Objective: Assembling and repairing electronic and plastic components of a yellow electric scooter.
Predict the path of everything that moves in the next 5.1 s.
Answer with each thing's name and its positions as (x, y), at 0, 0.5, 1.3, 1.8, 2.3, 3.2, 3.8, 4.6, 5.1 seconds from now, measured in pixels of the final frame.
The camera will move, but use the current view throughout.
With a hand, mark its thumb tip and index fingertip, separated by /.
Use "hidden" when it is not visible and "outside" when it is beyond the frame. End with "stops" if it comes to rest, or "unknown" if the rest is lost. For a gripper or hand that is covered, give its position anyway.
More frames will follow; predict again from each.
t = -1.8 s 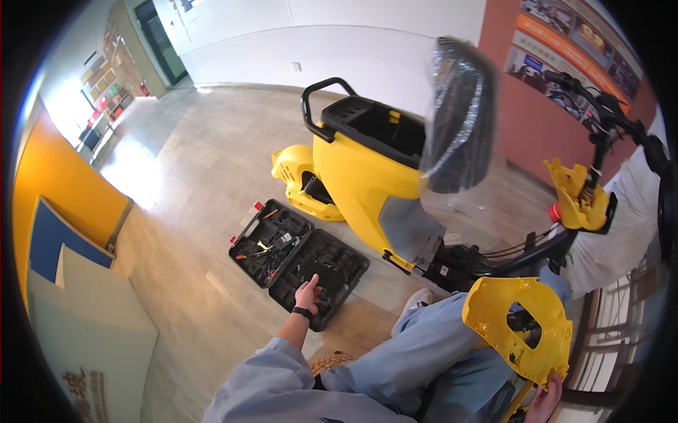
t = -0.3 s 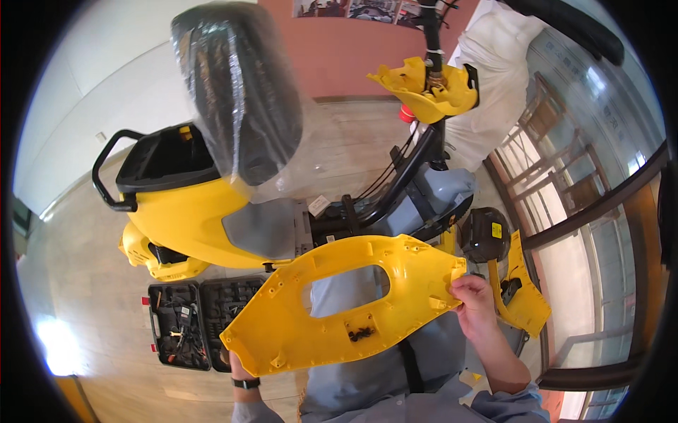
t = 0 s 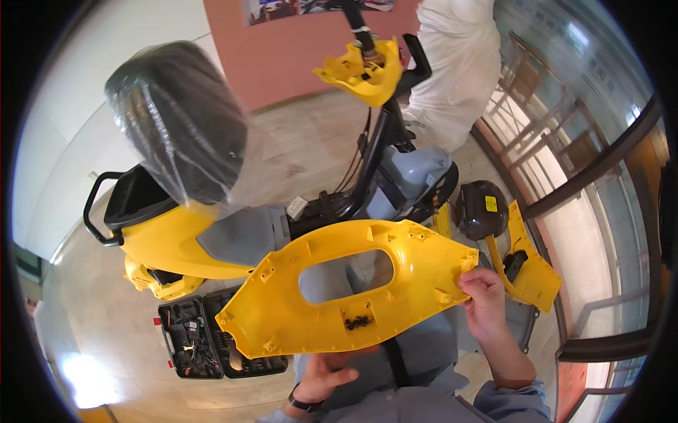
yellow plastic panel with oval opening: (350, 291) (399, 271) (404, 278) (463, 274) hidden hidden (411, 268) (291, 266) (256, 252)
curved black plastic trim: hidden hidden (436, 164) (436, 164) (436, 164) (462, 163) (519, 176) outside (186, 191)
left hand: (354, 370)/(349, 335) (390, 319)/(392, 306) (385, 312)/(381, 295) (399, 255)/(387, 252) (393, 229)/(384, 231) (393, 253)/(386, 251) (401, 306)/(402, 288) (314, 321)/(303, 306) (257, 292)/(258, 258)
right hand: (462, 283)/(464, 276) (489, 291)/(494, 286) (482, 238)/(479, 236) (458, 178)/(456, 176) (431, 186)/(427, 171) (448, 178)/(450, 182) (499, 203)/(486, 196) (370, 350)/(345, 360) (299, 216)/(295, 171)

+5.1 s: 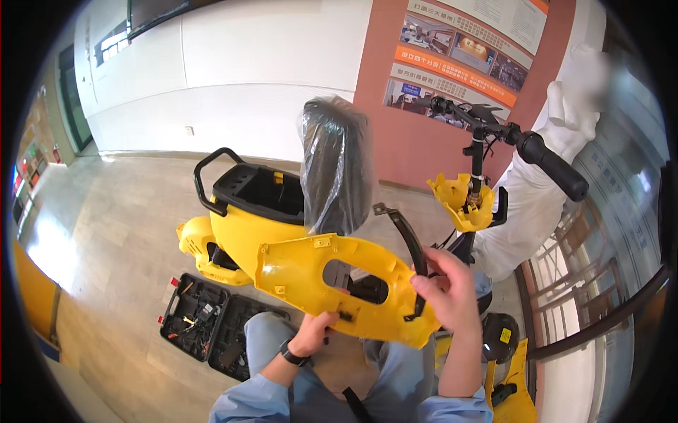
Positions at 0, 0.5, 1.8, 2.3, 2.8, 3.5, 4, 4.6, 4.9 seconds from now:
yellow plastic panel with oval opening: (347, 291) (335, 327) (323, 330) (355, 362) (350, 378) (304, 338) (321, 341) stops
curved black plastic trim: (414, 252) (370, 278) (344, 265) (372, 283) (373, 354) (309, 294) (330, 292) stops
metal tool shaft with dark tip: (326, 341) (307, 372) hidden hidden hidden hidden hidden hidden hidden
left hand: (334, 316)/(344, 295) (314, 346)/(329, 332) (307, 350)/(314, 337) (343, 390)/(353, 366) (340, 406)/(348, 383) (302, 364)/(305, 344) (318, 372)/(322, 351) stops
right hand: (415, 283)/(418, 258) (387, 292)/(376, 288) (353, 292)/(347, 286) (413, 330)/(403, 314) (402, 350)/(392, 331) (328, 301)/(329, 293) (349, 308)/(347, 298) (345, 313)/(346, 302) (344, 313)/(346, 302)

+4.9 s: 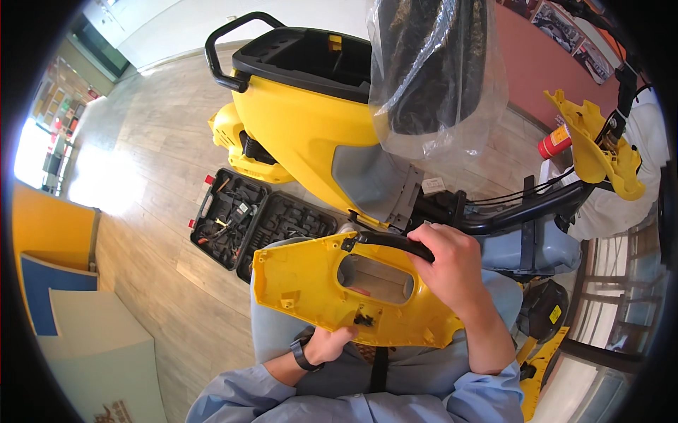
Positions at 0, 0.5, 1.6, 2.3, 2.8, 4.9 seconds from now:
yellow plastic panel with oval opening: (360, 291) (357, 290) (359, 287) (363, 287) (359, 286) (355, 347)
curved black plastic trim: (394, 241) (389, 243) (389, 235) (395, 234) (392, 234) (363, 303)
left hand: (354, 332)/(362, 294) (351, 333)/(359, 296) (349, 329)/(359, 298) (334, 322)/(348, 291) (333, 320)/(346, 293) (313, 385)/(308, 358)
right hand: (410, 253)/(417, 240) (407, 255)/(410, 238) (399, 249)/(406, 233) (404, 246)/(402, 228) (397, 245)/(399, 227) (382, 302)/(382, 288)

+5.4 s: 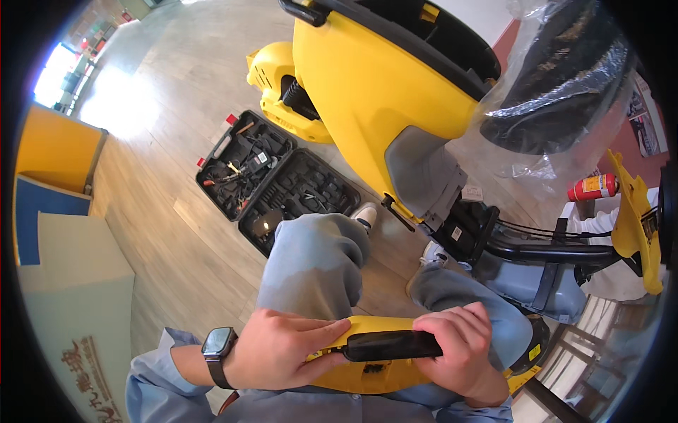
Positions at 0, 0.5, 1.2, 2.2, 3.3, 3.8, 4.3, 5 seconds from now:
yellow plastic panel with oval opening: (373, 357) (376, 345) (395, 344) (395, 340) (413, 344) (415, 364) (390, 366) (402, 372)
curved black plastic trim: (394, 345) (384, 345) (419, 307) (426, 291) (463, 311) (465, 339) (439, 351) (457, 357)
metal tool shaft with dark tip: hidden hidden hidden (339, 345) (261, 235) (281, 196) stops
left hand: (335, 358)/(348, 326) (314, 353)/(321, 322) (355, 319)/(359, 292) (324, 285)/(347, 297) (256, 229)/(255, 225) (277, 199)/(280, 195) (282, 204)/(285, 204) (322, 214)/(323, 212)
right hand: (416, 340)/(423, 326) (426, 357)/(435, 328) (460, 327)/(470, 314) (455, 317)/(467, 307) (485, 330)/(497, 324) (493, 347)/(506, 348) (476, 359)/(482, 352) (486, 366)/(494, 355)

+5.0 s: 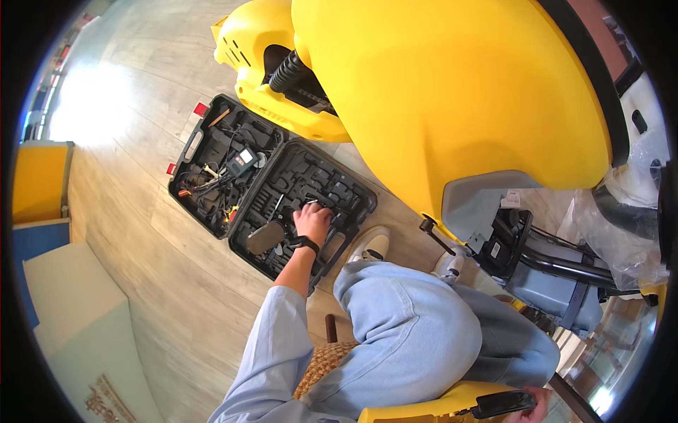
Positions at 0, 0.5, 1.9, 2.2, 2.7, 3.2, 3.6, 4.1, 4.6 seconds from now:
yellow plastic panel with oval opening: (445, 408) (444, 402) (430, 376) (424, 384) (426, 390) (431, 399) stops
curved black plastic trim: (503, 403) (504, 400) (477, 384) (472, 388) (478, 389) (477, 395) stops
thin metal screwdriver bit: (311, 203) (311, 203) outside outside (365, 408) outside outside outside outside
left hand: (328, 216)/(328, 213) (337, 211)/(337, 211) outside outside (372, 420)/(379, 409) outside outside outside/(386, 422) outside/(387, 422)
right hand: (524, 402)/(530, 388) (525, 398)/(529, 386) (502, 381)/(510, 377) (495, 384)/(506, 381) (492, 388)/(513, 378) outside outside/(420, 419) (420, 420)/(427, 418) outside

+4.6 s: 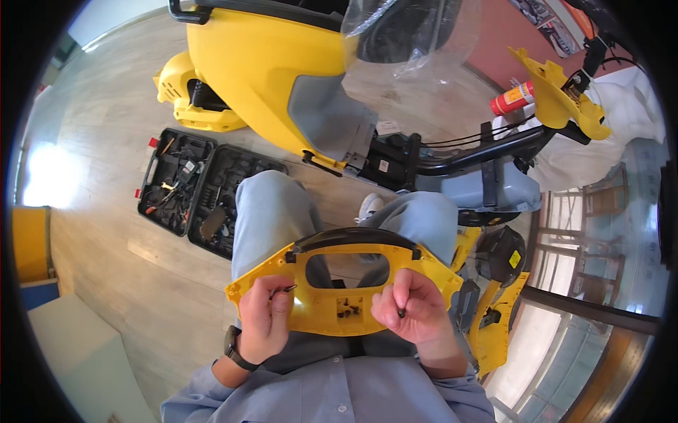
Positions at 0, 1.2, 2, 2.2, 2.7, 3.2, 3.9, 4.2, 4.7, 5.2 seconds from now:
curved black plastic trim: (353, 235) (353, 235) (353, 239) (353, 238) (353, 237) (353, 236) (369, 237) (357, 236) stops
thin metal screwdriver bit: (287, 289) (273, 295) hidden hidden hidden hidden hidden hidden (459, 259) (319, 284)
small black screw: (402, 313) (306, 273) (297, 261) stops
left hand: (282, 291)/(285, 285) (276, 297)/(276, 288) (297, 268)/(289, 250) (298, 267)/(289, 250) (301, 269)/(291, 251) (303, 268)/(290, 254) (294, 266)/(289, 254) (294, 266)/(289, 253) (304, 269)/(288, 253) (304, 267)/(288, 252)
right hand: (415, 308)/(407, 302) (312, 285)/(309, 280) (310, 270)/(304, 267) (312, 270)/(305, 265) (314, 266)/(309, 262) (313, 269)/(308, 262) (288, 265)/(284, 261) (296, 276)/(282, 271) (447, 238)/(439, 242) (321, 286)/(318, 273)

